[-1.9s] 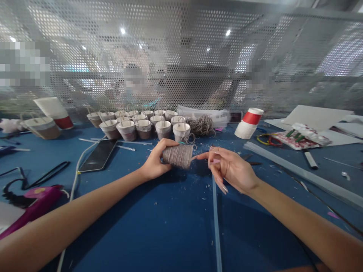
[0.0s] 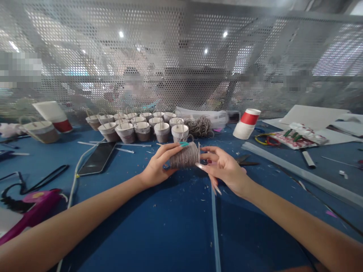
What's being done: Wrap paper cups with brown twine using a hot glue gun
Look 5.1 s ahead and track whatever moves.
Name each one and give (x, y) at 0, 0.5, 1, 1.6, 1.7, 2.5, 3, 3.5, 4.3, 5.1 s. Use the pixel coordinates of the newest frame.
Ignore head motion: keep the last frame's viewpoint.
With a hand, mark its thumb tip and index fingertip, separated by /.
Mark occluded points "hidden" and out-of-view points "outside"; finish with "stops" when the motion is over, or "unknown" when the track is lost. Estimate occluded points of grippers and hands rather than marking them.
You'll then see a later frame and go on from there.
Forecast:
twine-wrapped paper cup: (185, 156) (187, 159) (171, 141) (172, 143) (171, 143) (176, 147) (176, 148) (176, 147) stops
light pink hot glue gun: hidden hidden (217, 162) (216, 156) (222, 147) (224, 157) (224, 157) (224, 157) (223, 157) (219, 156)
left hand: (179, 165)/(184, 148) (183, 173)/(189, 149) (170, 152)/(165, 133) (173, 155)/(167, 135) (173, 156)/(168, 135) (174, 161)/(173, 139) (174, 161)/(173, 139) (174, 161)/(173, 139) (174, 160)/(172, 138) (174, 158)/(170, 137)
right hand: (201, 165)/(202, 152) (199, 169)/(202, 152) (213, 168)/(224, 155) (223, 161)/(222, 157) (222, 153)/(224, 152) (211, 162)/(225, 180) (211, 162)/(227, 183) (211, 164)/(222, 180) (210, 166)/(226, 184) unknown

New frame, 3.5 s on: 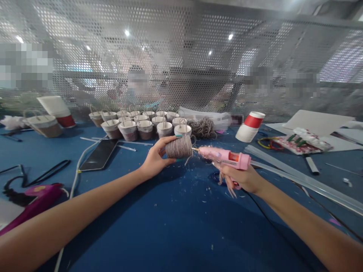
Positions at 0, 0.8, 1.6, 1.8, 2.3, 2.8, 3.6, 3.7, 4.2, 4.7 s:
light pink hot glue gun: (227, 159) (227, 159) (222, 158) (221, 157) (208, 171) (210, 173) stops

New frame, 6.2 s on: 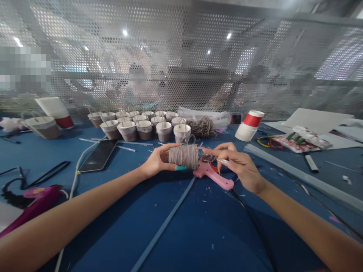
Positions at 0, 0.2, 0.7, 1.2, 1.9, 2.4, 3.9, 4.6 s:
twine-wrapped paper cup: (184, 156) (183, 156) (184, 156) (184, 158) (186, 162) (179, 151) (174, 149) (174, 150)
light pink hot glue gun: (210, 172) (210, 172) (210, 172) (210, 172) (210, 172) (210, 172) (224, 156) (223, 157)
left hand: (180, 170)/(181, 146) (179, 169)/(181, 146) (180, 171)/(182, 147) (179, 173)/(182, 147) (180, 176)/(184, 150) (175, 163)/(175, 143) (172, 157)/(175, 140) (171, 159)/(175, 141)
right hand: (221, 161)/(219, 171) (226, 158)/(215, 164) (220, 161)/(205, 157) (220, 160)/(204, 154) (219, 161)/(217, 172) (214, 156)/(220, 147) (222, 171)/(216, 168) (222, 172)/(217, 172)

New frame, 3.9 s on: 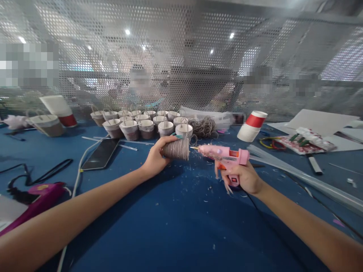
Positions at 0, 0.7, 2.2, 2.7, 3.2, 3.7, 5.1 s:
twine-wrapped paper cup: (176, 149) (176, 150) (176, 148) (175, 149) (180, 154) (182, 157) (183, 160)
light pink hot glue gun: (227, 156) (225, 157) (226, 157) (211, 170) (207, 174) stops
left hand: (174, 157)/(177, 140) (173, 158)/(178, 140) (173, 158)/(176, 139) (171, 161)/(175, 140) (173, 164)/(180, 145) (175, 166)/(183, 147) (176, 169)/(184, 149)
right hand: (224, 172)/(218, 169) (224, 173)/(220, 172) (226, 172)/(221, 171) (217, 173)/(215, 161) (222, 174)/(211, 182) (217, 176)/(210, 184) (215, 171)/(208, 182)

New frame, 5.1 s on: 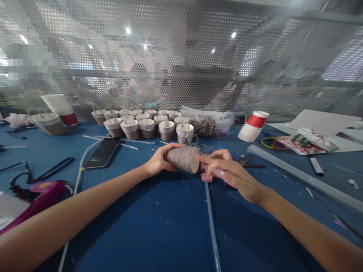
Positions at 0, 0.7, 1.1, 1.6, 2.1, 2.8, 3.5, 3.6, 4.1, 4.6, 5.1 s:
twine-wrapped paper cup: (184, 159) (187, 162) (187, 163) (187, 161) (187, 161) (186, 159) (187, 160) (187, 160) (187, 161) (179, 147) (176, 138)
left hand: (177, 169)/(185, 148) (177, 174)/(187, 151) (178, 174)/(188, 151) (179, 174)/(187, 150) (179, 176)/(187, 151) (182, 174)/(187, 148) (183, 173)/(188, 149) (183, 174)/(188, 149) (183, 173)/(188, 150) (181, 158)/(176, 141) (177, 147)/(174, 139)
right hand: (216, 171)/(209, 181) (216, 178)/(213, 188) (217, 173)/(213, 185) (218, 181)/(220, 191) (216, 178)/(216, 189) (221, 168)/(218, 183) (226, 166)/(215, 172) (229, 168)/(220, 178) (226, 160)/(220, 172) (244, 139)/(247, 149) (231, 144)/(229, 145)

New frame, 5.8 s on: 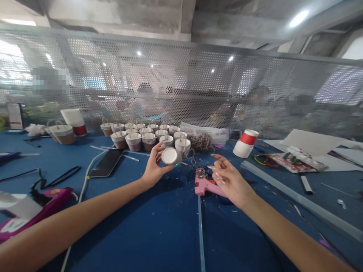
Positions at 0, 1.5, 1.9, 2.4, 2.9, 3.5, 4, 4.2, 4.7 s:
left hand: (175, 166)/(163, 143) (177, 165)/(174, 177) (178, 165)/(175, 178) (184, 173)/(178, 184) (182, 178)/(178, 187) (181, 183)/(178, 192) (182, 191)/(178, 200) (182, 189)/(179, 198) (155, 155)/(156, 158)
right hand: (213, 169)/(215, 158) (201, 181)/(185, 177) (201, 183)/(184, 179) (210, 176)/(201, 184) (210, 173)/(204, 180) (202, 178)/(190, 186) (201, 179)/(191, 189) (207, 173)/(199, 184) (219, 170)/(224, 186)

